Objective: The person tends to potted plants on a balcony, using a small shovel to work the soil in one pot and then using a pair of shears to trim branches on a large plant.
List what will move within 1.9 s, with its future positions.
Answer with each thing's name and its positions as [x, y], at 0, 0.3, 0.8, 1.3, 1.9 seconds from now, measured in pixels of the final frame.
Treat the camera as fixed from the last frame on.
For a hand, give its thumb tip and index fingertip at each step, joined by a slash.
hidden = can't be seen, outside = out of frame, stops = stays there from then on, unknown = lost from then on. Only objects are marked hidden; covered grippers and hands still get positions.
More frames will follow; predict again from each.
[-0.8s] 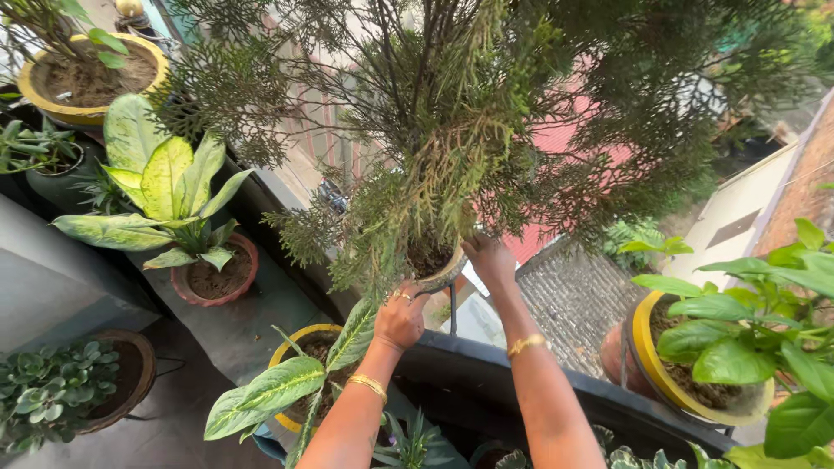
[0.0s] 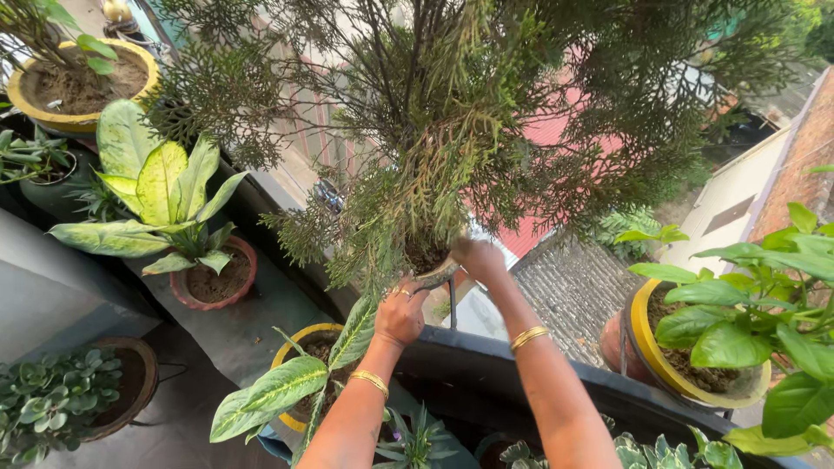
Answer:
small garden shovel: hidden [458, 226] [452, 239] [459, 245] [464, 260]
right hand: [451, 256]/[454, 242] [444, 240]/[457, 246] [444, 250]/[449, 245] [440, 273]/[442, 273] [475, 271]/[474, 272]

